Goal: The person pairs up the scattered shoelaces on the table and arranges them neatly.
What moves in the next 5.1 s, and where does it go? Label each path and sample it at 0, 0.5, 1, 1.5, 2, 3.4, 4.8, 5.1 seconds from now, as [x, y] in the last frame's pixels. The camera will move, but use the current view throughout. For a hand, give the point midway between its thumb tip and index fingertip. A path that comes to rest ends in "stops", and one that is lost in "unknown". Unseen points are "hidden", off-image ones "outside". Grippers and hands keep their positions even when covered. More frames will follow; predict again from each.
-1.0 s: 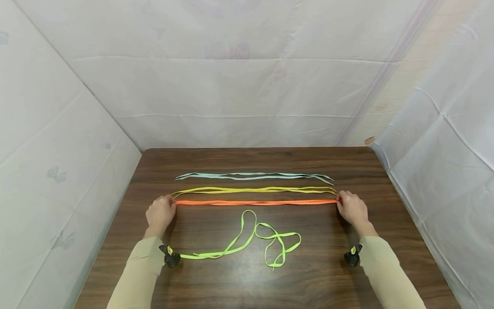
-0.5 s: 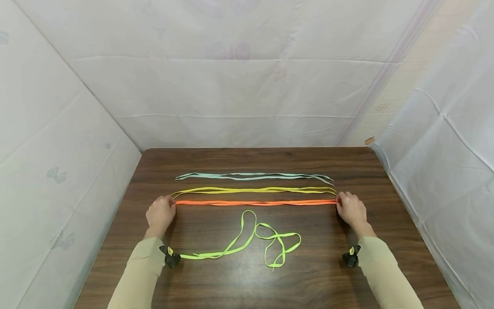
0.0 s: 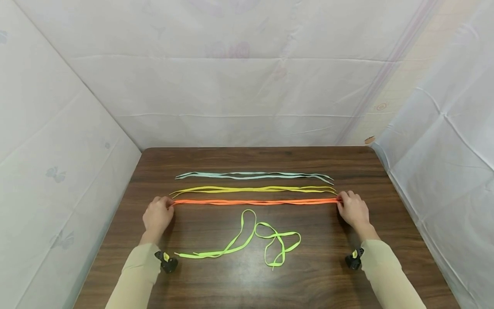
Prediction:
neon green shoelace: [241, 229] [241, 229] [241, 229] [241, 229] [241, 229] [240, 226] [242, 221] [244, 220]
left hand: [164, 206] [169, 206] [182, 216] [195, 229] [211, 245] [218, 246] [191, 238] [188, 236]
right hand: [334, 201] [327, 200] [312, 203] [288, 208] [269, 215] [247, 215] [260, 215] [265, 213]

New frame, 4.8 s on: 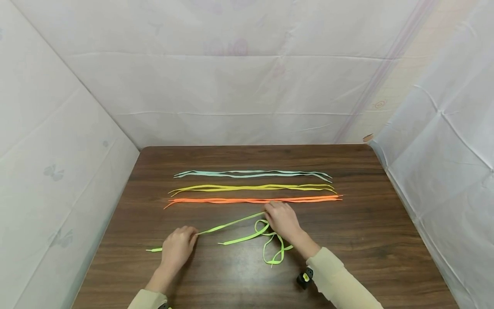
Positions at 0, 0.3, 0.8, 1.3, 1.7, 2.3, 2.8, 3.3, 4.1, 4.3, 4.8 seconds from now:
neon green shoelace: [241, 220] [243, 218] [243, 216] [245, 215] [248, 214] [252, 214] stops
left hand: [189, 236] [187, 234] [180, 232] [174, 230] [170, 225] [166, 221] [164, 218] stops
right hand: [258, 214] [263, 211] [276, 208] [294, 205] [308, 205] [324, 207] [329, 207] [332, 208] [335, 210] stops

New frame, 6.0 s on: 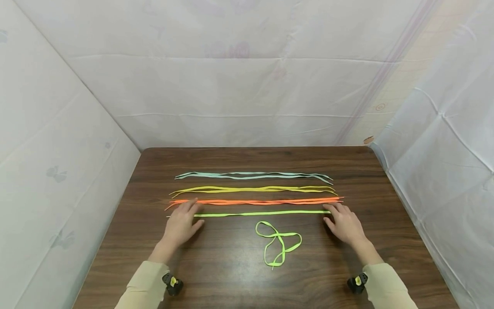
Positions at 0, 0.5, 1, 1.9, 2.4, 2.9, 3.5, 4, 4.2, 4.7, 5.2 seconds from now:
neon green shoelace: [281, 240] [281, 240] [281, 240] [281, 240] [280, 239] [280, 239] [277, 228] [274, 226] [273, 226] [270, 225] [266, 224]
left hand: [196, 214] [223, 218] [245, 225] [255, 233] [256, 233] [252, 234] [239, 233] [225, 232] [221, 232] [206, 234] [193, 230]
right hand: [318, 213] [306, 218] [294, 226] [294, 235] [293, 227] [297, 226] [307, 224] [313, 221] [315, 220] [322, 219] [325, 218]

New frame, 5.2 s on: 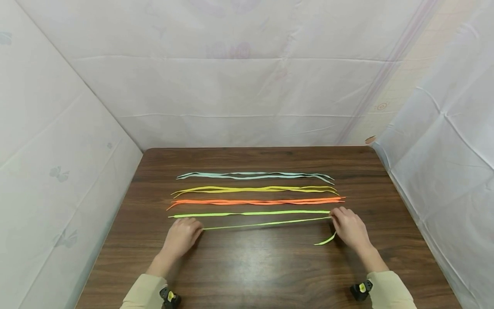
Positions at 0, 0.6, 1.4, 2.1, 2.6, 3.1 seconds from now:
neon green shoelace: [267, 224] [262, 221] [260, 218] stops
left hand: [195, 230] [180, 226] [169, 221] [165, 219] [162, 219] [161, 220]
right hand: [327, 218] [330, 218] [337, 215] stops

